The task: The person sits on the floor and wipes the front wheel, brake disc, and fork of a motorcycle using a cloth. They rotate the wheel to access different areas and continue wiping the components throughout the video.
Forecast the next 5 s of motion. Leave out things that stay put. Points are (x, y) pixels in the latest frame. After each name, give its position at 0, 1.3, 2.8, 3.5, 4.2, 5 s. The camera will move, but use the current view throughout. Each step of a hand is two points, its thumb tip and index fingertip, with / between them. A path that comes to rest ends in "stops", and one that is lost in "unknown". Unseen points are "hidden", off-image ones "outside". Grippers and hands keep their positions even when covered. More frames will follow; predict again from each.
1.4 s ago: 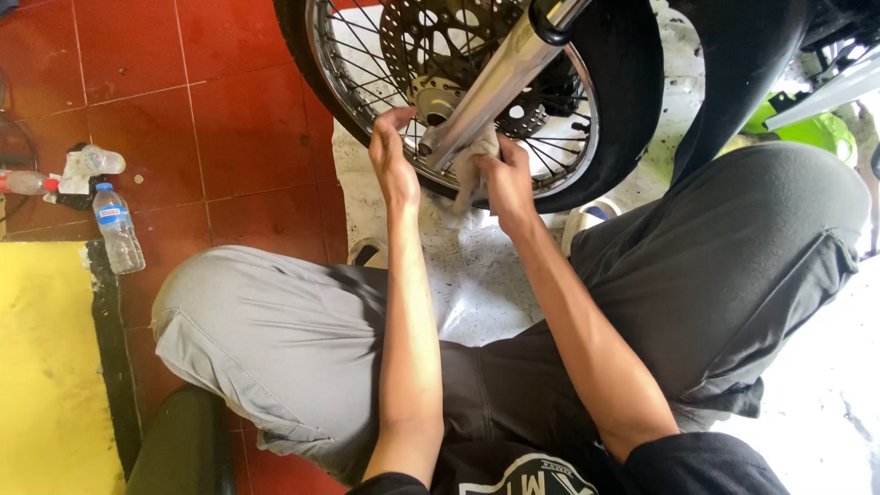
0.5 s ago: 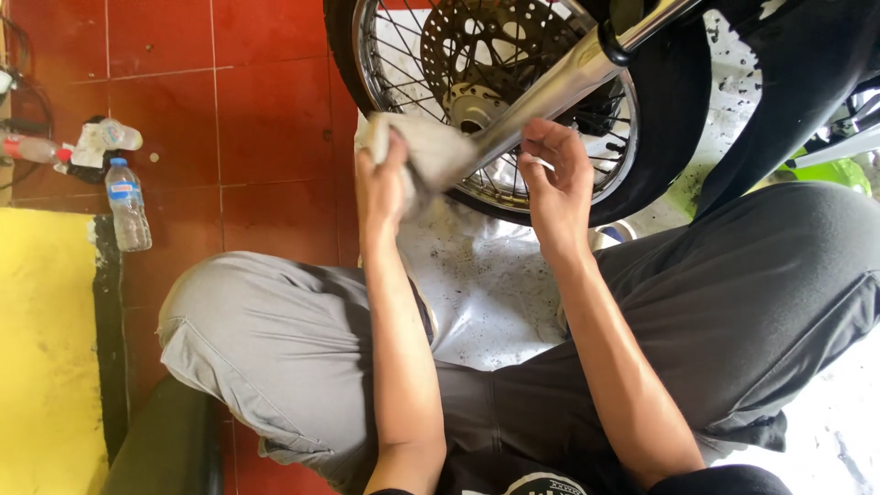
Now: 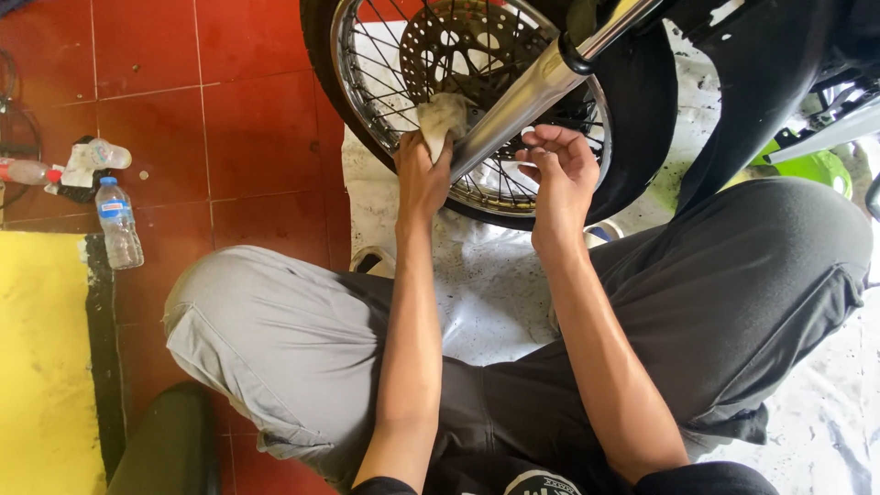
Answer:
dirty beige cloth: (441, 121) (477, 188) (529, 152) (545, 151) (544, 150) (524, 156)
left hand: (455, 135)/(451, 132) (490, 153)/(482, 163) (488, 142)/(488, 104) (478, 142)/(481, 108) (480, 140)/(487, 108) (491, 157)/(503, 110)
right hand: (540, 153)/(539, 133) (482, 205)/(470, 209) (495, 185)/(488, 188) (585, 155)/(564, 137) (516, 166)/(507, 167) (494, 174)/(487, 176)

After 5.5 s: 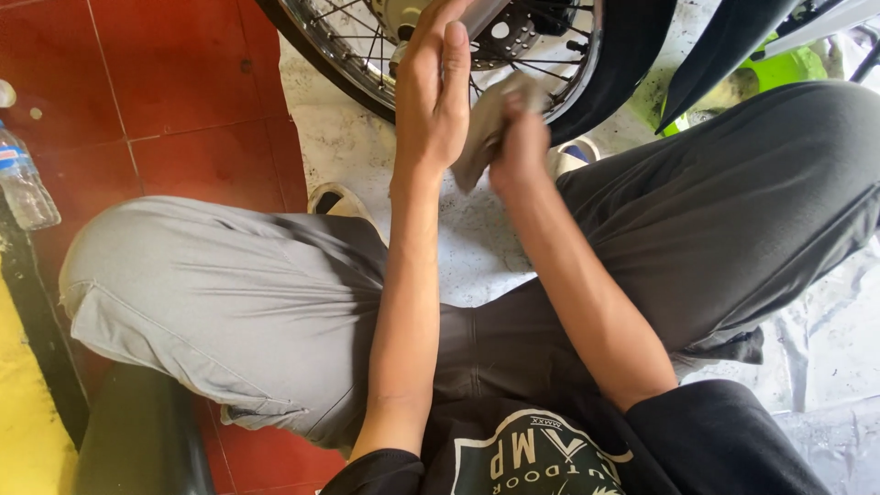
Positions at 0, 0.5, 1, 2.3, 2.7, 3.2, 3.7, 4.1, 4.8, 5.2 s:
dirty beige cloth: (492, 121) (516, 129) (503, 113) (514, 103) (519, 79) (531, 66) (539, 64) (540, 59) (509, 54) (523, 47)
left hand: (459, 33)/outside (457, 21)/(477, 18) (457, 18)/(472, 19) (493, 86)/(476, 82) (512, 84)/(511, 81) (525, 71)/(523, 46) (516, 65)/(526, 39) (532, 64)/(540, 45) (502, 86)/(492, 45) (512, 68)/(520, 46)
right hand: (531, 87)/(510, 102) (557, 111)/(536, 101) (529, 96)/(512, 89) (534, 98)/(517, 100) (523, 116)/(544, 102) (537, 109)/(534, 93) (539, 109)/(535, 96) (535, 107)/(529, 96) (530, 115)/(522, 108) (528, 114)/(517, 111)

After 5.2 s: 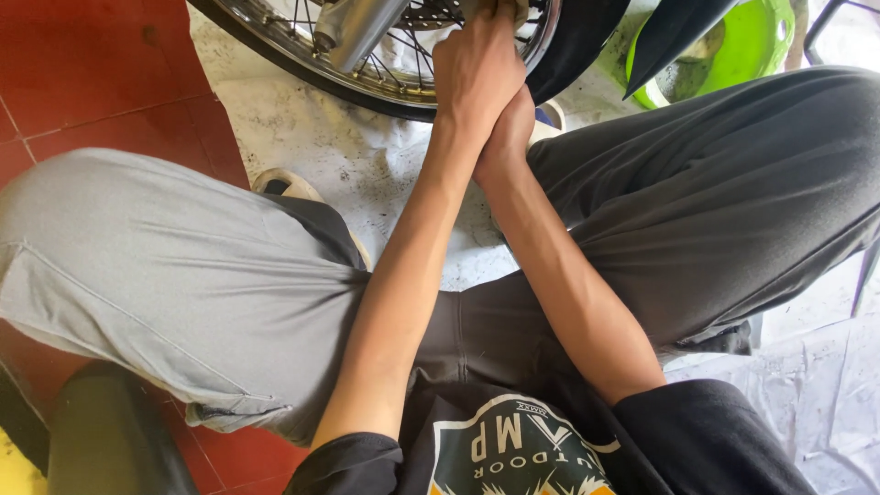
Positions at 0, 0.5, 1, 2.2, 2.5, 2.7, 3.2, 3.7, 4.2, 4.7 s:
dirty beige cloth: (506, 11) (524, 12) (531, 16) (520, 37) (509, 48) (507, 46) (520, 35) (522, 79) (509, 87) (525, 93)
left hand: (495, 34)/(503, 10) (494, 37)/outside (509, 37)/(521, 20) (506, 19)/(520, 18) (493, 27)/(504, 37) (499, 51)/(499, 57) (527, 32)/(528, 37) (543, 81)/(555, 52) (477, 123)/(485, 99) (486, 95)/(497, 71)
right hand: (513, 84)/(500, 82) (508, 86)/(492, 87) (507, 88)/(489, 93) (517, 83)/(502, 95) (499, 90)/(491, 85) (498, 100)/(490, 101) (531, 88)/(599, 46) (431, 145)/(428, 108) (412, 155)/(402, 118) (411, 148)/(405, 116)

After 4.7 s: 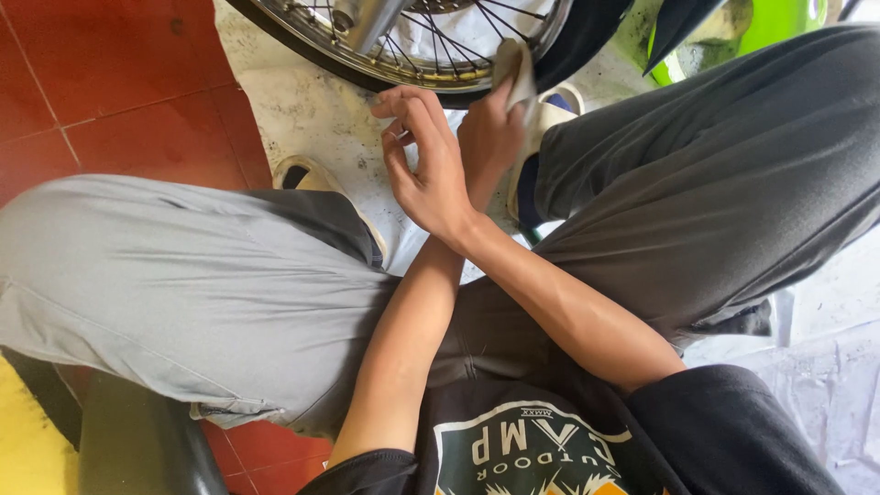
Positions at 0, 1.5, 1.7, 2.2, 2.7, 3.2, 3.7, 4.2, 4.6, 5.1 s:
dirty beige cloth: (514, 74) outside (472, 10) (447, 34) (421, 53) (424, 56) (441, 40) (492, 15) (469, 55) (460, 9)
left hand: (471, 79)/(484, 51) outside outside outside outside outside outside outside outside outside
right hand: (389, 140)/(378, 109) outside outside outside outside outside outside outside (545, 36)/(508, 15) outside

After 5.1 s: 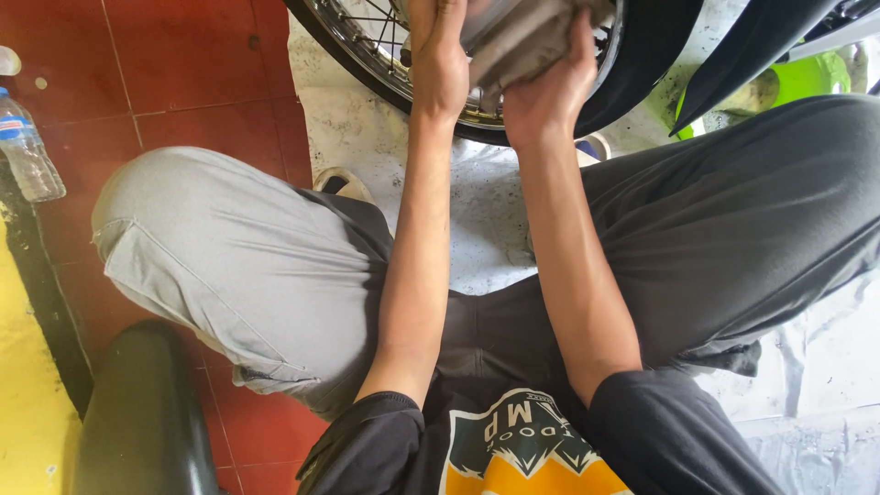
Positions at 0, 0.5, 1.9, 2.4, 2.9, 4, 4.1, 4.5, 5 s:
dirty beige cloth: (525, 44) (492, 63) (518, 50) outside outside (507, 148) (489, 164) (448, 127) (388, 74)
left hand: outside (411, 3)/outside (485, 5)/outside outside (469, 20)/(467, 5) (444, 103)/(491, 64) (471, 136)/(502, 102) (415, 85)/(420, 80) (390, 87)/(378, 50)
right hand: (588, 22)/outside outside outside outside outside (553, 85)/(543, 102) (489, 106)/(495, 135) outside outside

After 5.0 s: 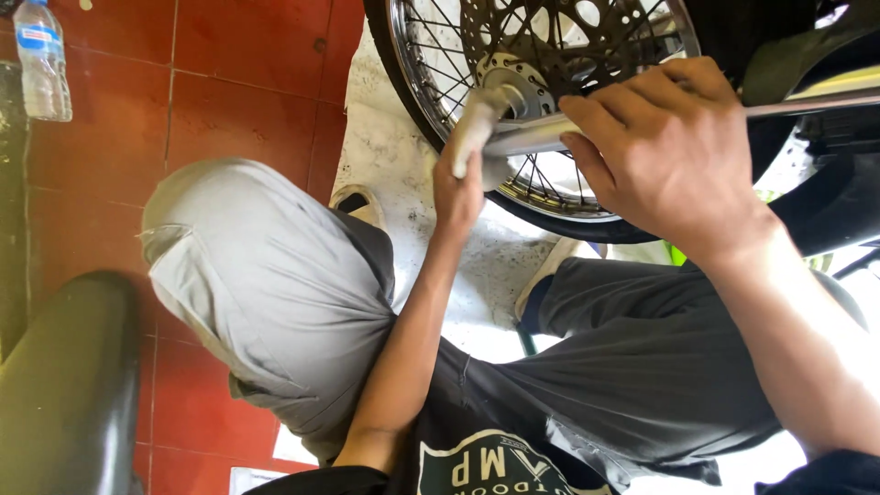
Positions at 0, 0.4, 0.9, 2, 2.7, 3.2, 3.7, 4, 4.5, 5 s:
dirty beige cloth: (478, 135) (482, 162) (462, 168) (482, 176) (472, 173) (481, 171) (514, 166) (602, 185) (560, 228) (571, 183)
left hand: (476, 147)/(477, 110) (442, 154)/(469, 150) (431, 161)/(453, 157) (439, 166)/(452, 170) (439, 164)/(421, 173) (438, 160)/(409, 179) (504, 160)/(445, 139) (594, 189)/(600, 167) (564, 258)/(567, 242) (550, 182)/(537, 134)
right hand: (578, 118)/(574, 90) (579, 118)/(582, 101) (603, 118)/(601, 93) (606, 119)/(604, 101) (617, 121)/(608, 101) (611, 117)/(604, 94) (618, 113)/(606, 104) (623, 107)/(604, 91) (574, 243)/(574, 209) (584, 159)/(576, 152)

